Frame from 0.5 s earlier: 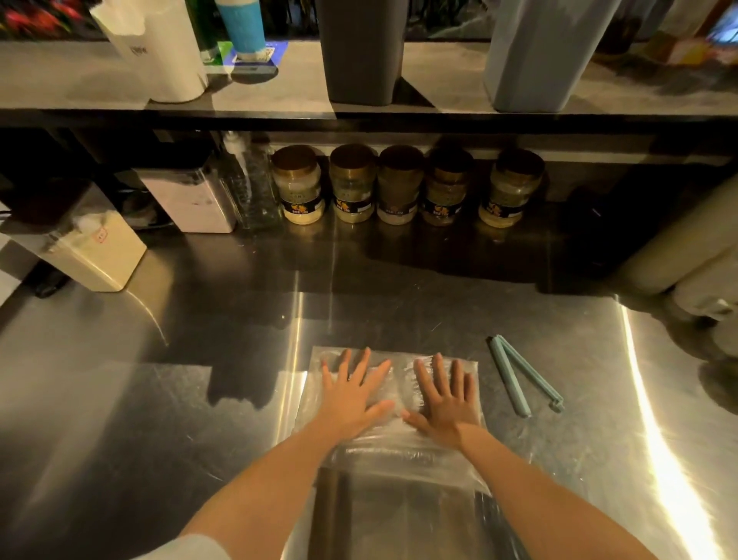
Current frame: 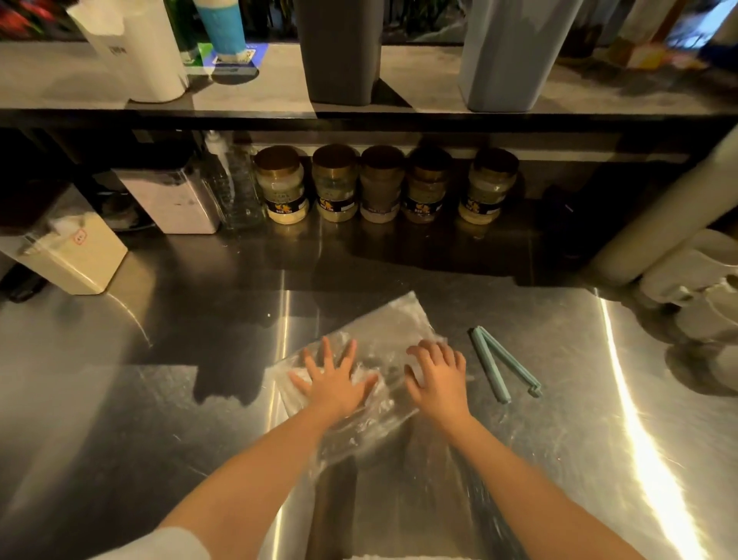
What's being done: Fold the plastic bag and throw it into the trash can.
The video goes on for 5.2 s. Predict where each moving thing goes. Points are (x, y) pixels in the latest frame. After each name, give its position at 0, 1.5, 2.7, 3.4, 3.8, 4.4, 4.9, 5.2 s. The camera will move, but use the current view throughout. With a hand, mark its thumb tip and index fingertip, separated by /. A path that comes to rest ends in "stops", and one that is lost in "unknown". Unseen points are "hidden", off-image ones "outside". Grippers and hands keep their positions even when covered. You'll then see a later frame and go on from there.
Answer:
clear plastic bag: (363, 375) (386, 367) (386, 376) (400, 351) (399, 366) (410, 405) (413, 366) (426, 361)
left hand: (376, 371)/(350, 338) (361, 358)/(367, 350) (328, 335)/(341, 337) (373, 344)/(377, 337) (365, 355)/(370, 351) (388, 359)/(396, 349) (417, 349)/(360, 327) (413, 358)/(416, 355)
right hand: (404, 372)/(408, 359) (420, 372)/(418, 368) (448, 321)/(426, 342) (439, 324)/(432, 332) (429, 385)/(428, 372) (407, 376)/(398, 371) (422, 355)/(419, 351) (436, 350)/(427, 349)

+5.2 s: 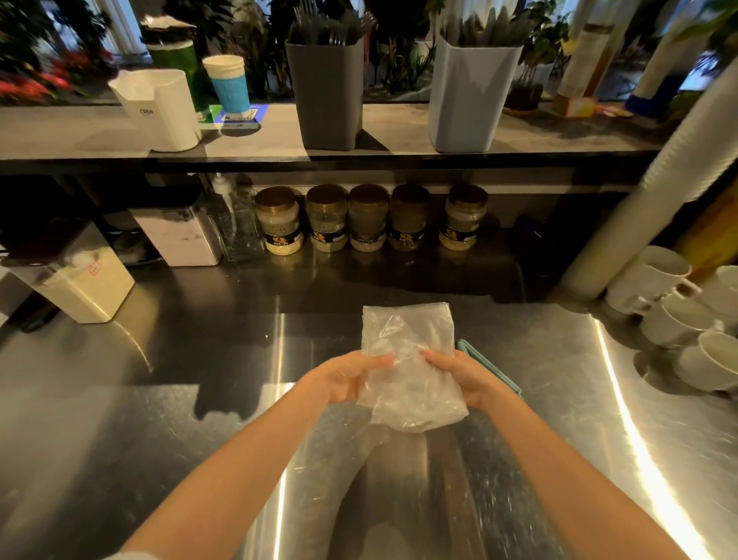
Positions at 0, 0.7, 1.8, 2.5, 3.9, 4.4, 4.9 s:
clear plastic bag: (411, 366) (413, 364) (409, 335) (415, 350) (453, 382) (552, 420) outside
left hand: (398, 361)/(402, 361) (375, 354)/(389, 353) (364, 349)/(382, 327) (380, 372)/(394, 362) (449, 338)/(438, 353) (551, 403)/(542, 400) outside
right hand: (419, 355)/(412, 357) (437, 361)/(429, 357) (478, 326)/(434, 340) (424, 346)/(435, 337) (463, 376)/(459, 376) (558, 434)/(557, 426) outside

